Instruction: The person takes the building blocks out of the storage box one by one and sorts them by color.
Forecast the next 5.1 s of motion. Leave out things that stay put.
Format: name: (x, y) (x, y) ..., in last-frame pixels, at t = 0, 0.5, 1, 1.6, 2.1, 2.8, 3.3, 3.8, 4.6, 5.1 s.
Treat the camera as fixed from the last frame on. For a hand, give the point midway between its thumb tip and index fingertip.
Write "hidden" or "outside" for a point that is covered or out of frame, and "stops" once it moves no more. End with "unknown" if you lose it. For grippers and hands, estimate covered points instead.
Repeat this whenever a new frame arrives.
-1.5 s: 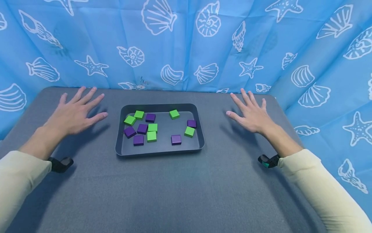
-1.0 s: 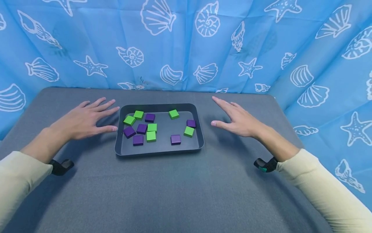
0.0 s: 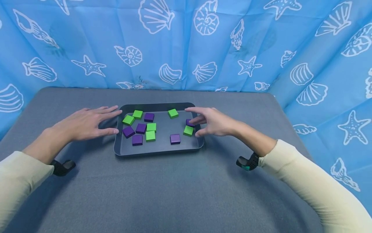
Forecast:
green square block: (188, 131) (188, 131) (187, 131) (181, 130) (181, 131) (180, 130) (185, 117) (202, 105) (207, 116) (206, 115)
right hand: (194, 123) (189, 123) (187, 124) (181, 126) (182, 127) (181, 126) (187, 114) (204, 102) (210, 114) (207, 112)

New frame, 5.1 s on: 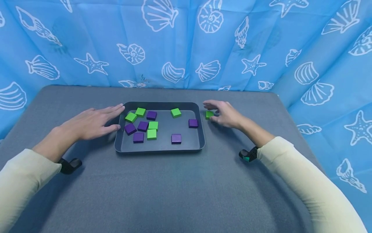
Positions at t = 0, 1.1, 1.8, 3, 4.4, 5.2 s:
purple square block: (193, 123) (193, 123) (182, 124) (182, 122) (195, 123) (214, 132)
right hand: (210, 111) (188, 113) (180, 114) (183, 118) (196, 120) (218, 128)

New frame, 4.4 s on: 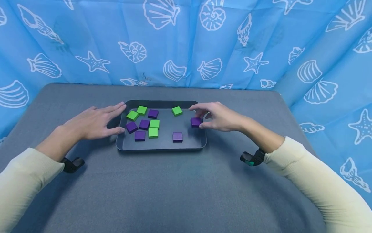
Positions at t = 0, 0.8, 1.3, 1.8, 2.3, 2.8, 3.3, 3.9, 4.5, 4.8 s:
purple square block: (196, 122) (216, 131) (215, 134) stops
purple square block: (177, 137) (177, 137) (177, 137) (177, 137) (177, 137) (177, 137) (177, 137) (177, 138) (187, 127) (199, 120)
right hand: (198, 118) (219, 127) (218, 131) (214, 124) (193, 125) (182, 134) (179, 135) (180, 135) (190, 125) (201, 118)

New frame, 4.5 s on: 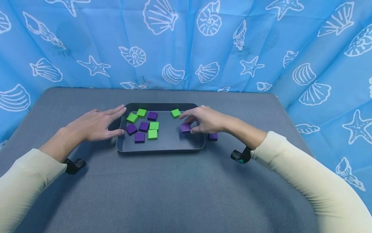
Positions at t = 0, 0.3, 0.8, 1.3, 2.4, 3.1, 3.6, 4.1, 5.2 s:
purple square block: (185, 128) (197, 121) (216, 119) (229, 130) (226, 136) stops
right hand: (189, 126) (199, 119) (220, 117) (234, 127) (230, 134) (203, 110) (183, 113) (181, 113) (173, 114)

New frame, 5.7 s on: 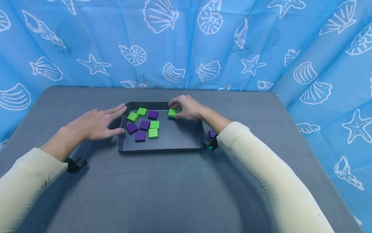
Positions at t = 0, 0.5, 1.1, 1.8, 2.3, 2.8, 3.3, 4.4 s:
green square block: (173, 113) (187, 108) (213, 106) (222, 115) stops
right hand: (176, 111) (190, 106) (217, 105) (226, 114) (227, 116) (224, 110) (194, 105) (160, 123)

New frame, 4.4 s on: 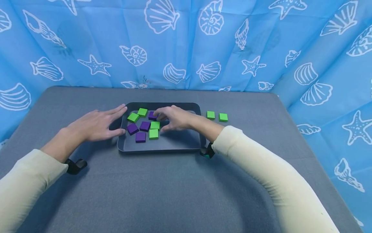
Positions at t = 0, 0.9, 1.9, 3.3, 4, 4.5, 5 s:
green square block: (155, 125) (155, 125) (184, 121) (237, 119) stops
right hand: (160, 123) (159, 123) (188, 120) (242, 117) (242, 118) (237, 109) (203, 108)

